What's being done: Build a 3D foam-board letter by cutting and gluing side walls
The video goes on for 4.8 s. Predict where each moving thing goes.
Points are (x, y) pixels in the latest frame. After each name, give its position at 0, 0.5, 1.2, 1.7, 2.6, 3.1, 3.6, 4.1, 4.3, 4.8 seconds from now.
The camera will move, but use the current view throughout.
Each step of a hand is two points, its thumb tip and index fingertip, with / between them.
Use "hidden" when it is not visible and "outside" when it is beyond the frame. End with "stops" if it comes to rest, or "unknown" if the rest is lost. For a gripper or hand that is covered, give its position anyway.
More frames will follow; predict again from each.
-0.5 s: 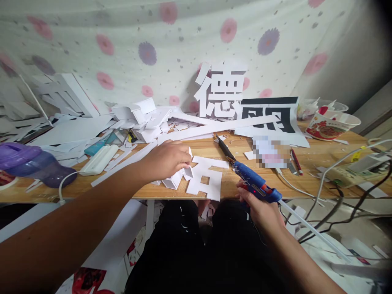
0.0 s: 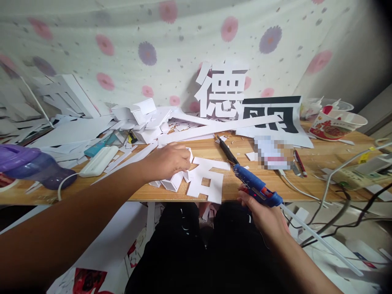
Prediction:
blue hot glue gun: (256, 185) (255, 185) (255, 185) (255, 186) (253, 186) (253, 186) (251, 184) (251, 185) (251, 184) (210, 167)
small white foam-board wall piece: (186, 174) (186, 174) (186, 174) (185, 175) (182, 166) stops
left hand: (187, 167)/(184, 177) (184, 168)/(183, 177) (183, 169)/(185, 177) (185, 170)/(185, 178) (177, 179)/(182, 170) (175, 182)/(183, 171) (175, 182)/(183, 172) (176, 183)/(186, 170) (175, 184)/(186, 171) (176, 187)/(186, 171)
right hand: (240, 190)/(239, 189) (240, 190)/(239, 188) (239, 190)/(239, 188) (239, 190)/(239, 188) (238, 190)/(239, 190) (238, 191)/(239, 190) (236, 189)/(238, 189) (236, 189)/(238, 189) (237, 190)/(239, 189) (207, 178)/(206, 176)

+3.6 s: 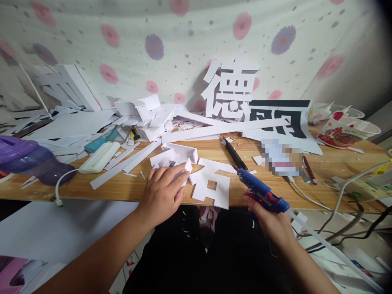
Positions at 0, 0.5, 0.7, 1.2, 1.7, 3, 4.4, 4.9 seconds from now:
blue hot glue gun: (261, 190) (261, 190) (261, 190) (219, 170) (213, 167) (235, 170) (243, 175) (243, 175)
small white foam-board wall piece: (187, 167) (188, 166) (188, 166) (187, 165) (181, 172) (186, 168) (190, 166) (190, 165)
right hand: (246, 195)/(247, 194) (246, 194)/(247, 194) (246, 195)/(247, 194) (216, 182)/(215, 179) (217, 178)/(215, 179) (228, 183)/(228, 181) (235, 188)/(236, 188) (234, 188)/(235, 189)

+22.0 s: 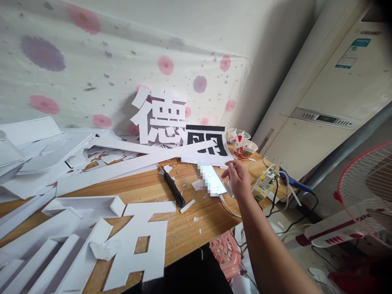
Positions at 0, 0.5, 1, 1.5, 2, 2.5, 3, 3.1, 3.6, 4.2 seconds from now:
right hand: (229, 165)/(224, 168) (221, 216)/(217, 218) (194, 236)/(189, 234) (158, 267)/(153, 264) (156, 272)/(152, 267) (157, 271)/(150, 270) (157, 276)/(153, 269) (156, 278)/(153, 269) (158, 268)/(148, 271) (160, 263)/(148, 268)

